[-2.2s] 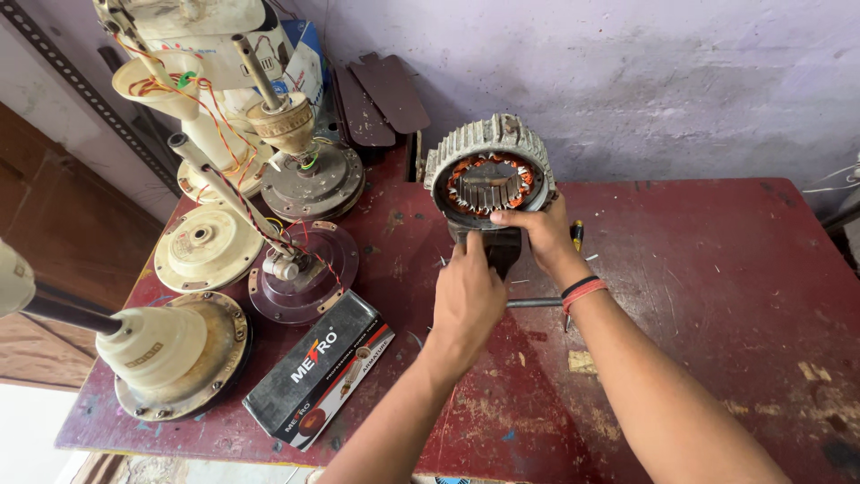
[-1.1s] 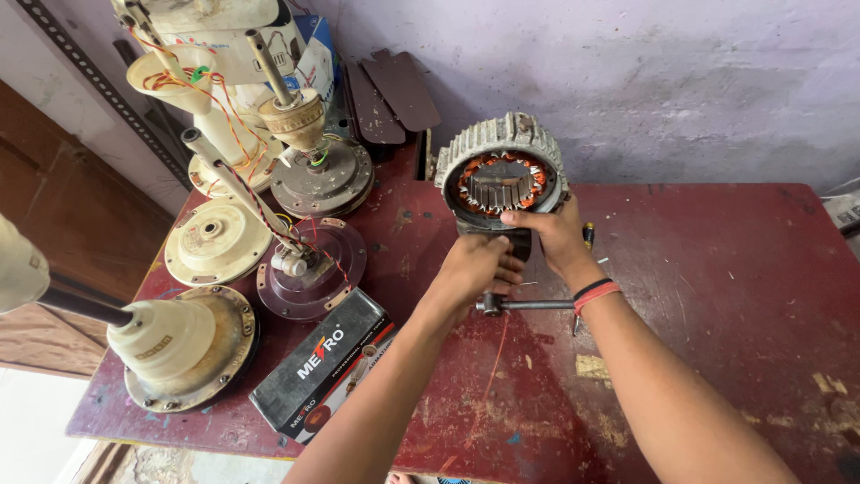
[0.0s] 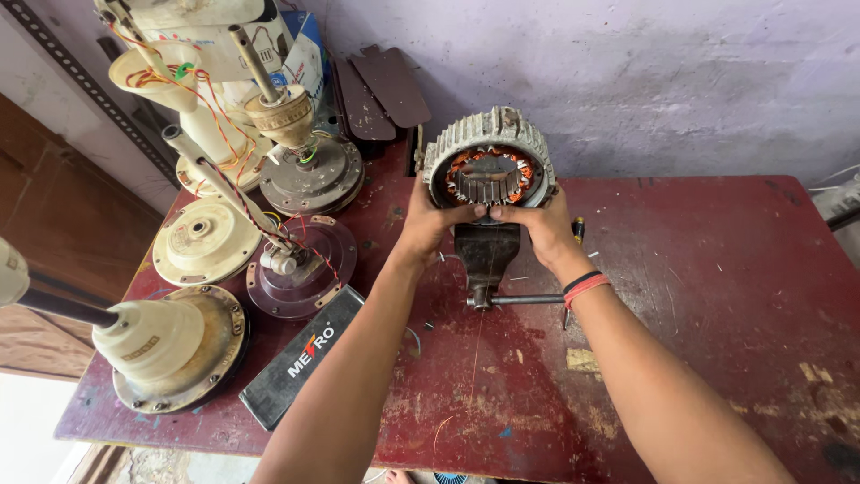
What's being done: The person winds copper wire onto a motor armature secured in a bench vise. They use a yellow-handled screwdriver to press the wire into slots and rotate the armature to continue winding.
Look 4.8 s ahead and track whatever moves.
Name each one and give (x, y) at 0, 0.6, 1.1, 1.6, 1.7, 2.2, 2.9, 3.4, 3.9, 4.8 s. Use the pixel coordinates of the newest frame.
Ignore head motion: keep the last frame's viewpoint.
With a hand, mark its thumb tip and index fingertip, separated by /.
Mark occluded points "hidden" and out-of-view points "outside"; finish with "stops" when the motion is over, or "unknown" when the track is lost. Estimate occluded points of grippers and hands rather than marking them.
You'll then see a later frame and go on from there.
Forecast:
yellow-handled screwdriver: (578, 241) (578, 241) (578, 241) (578, 241) (562, 247) (671, 183) (501, 246) (499, 241) (504, 227) (498, 220)
left hand: (482, 209)/(455, 166) (486, 215)/(482, 182) (485, 217)/(479, 183) (488, 217)/(477, 184) (488, 216)/(477, 184) (488, 216)/(475, 182) (491, 214)/(474, 184) (493, 213)/(475, 185) (490, 213)/(475, 183) (490, 214)/(479, 180)
right hand: (492, 213)/(501, 179) (492, 213)/(501, 178) (496, 216)/(511, 170) (560, 285)/(582, 289) (556, 291)/(572, 292) (633, 220)/(634, 216) (503, 241)/(507, 232) (504, 244)/(506, 234) (503, 232)/(506, 225) (501, 229)/(503, 222)

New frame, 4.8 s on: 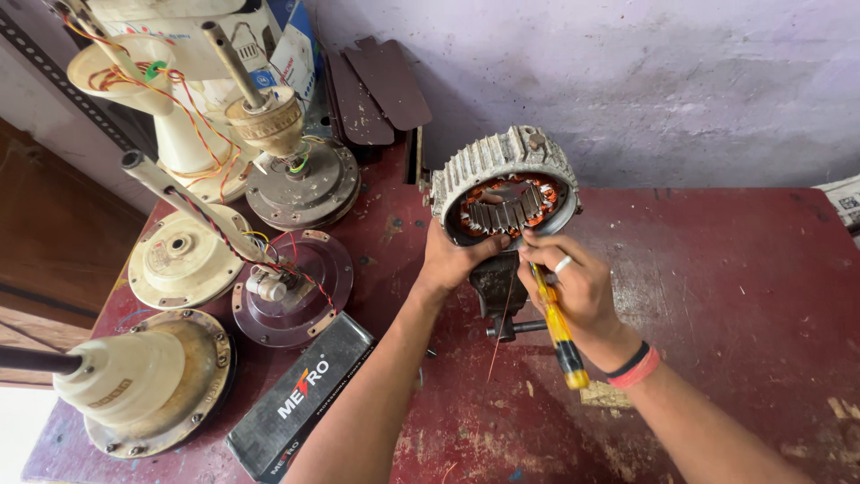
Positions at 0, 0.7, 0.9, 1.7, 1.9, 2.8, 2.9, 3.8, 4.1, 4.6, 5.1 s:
yellow-handled screwdriver: (550, 301) (584, 345) (596, 379) (507, 299) (499, 285) (515, 333) (520, 324) (564, 358) (630, 377) (624, 353) (612, 341)
right hand: (523, 264)/(527, 257) (532, 276)/(540, 274) (525, 285)/(531, 283) (487, 253)/(496, 251) (489, 251)/(496, 252) (493, 269)/(499, 274) (493, 266)/(497, 266) (505, 274)/(510, 278) (533, 278)/(539, 278) stops

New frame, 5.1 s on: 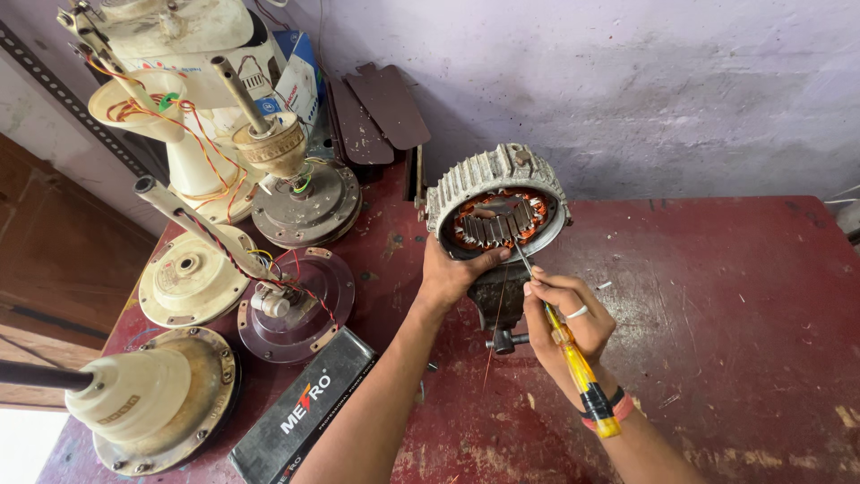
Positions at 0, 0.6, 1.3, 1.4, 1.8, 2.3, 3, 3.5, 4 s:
yellow-handled screwdriver: (563, 339) (548, 339) (565, 330) (566, 331) (566, 332) (556, 341) (539, 328) (532, 317) (697, 360)
right hand: (530, 286)/(537, 288) (519, 284)/(526, 284) (528, 281)/(535, 281) (529, 283)/(536, 283) (530, 284)/(538, 286) (527, 295)/(535, 299) (517, 283)/(521, 280) (509, 280)/(518, 274) (638, 345)/(635, 338)

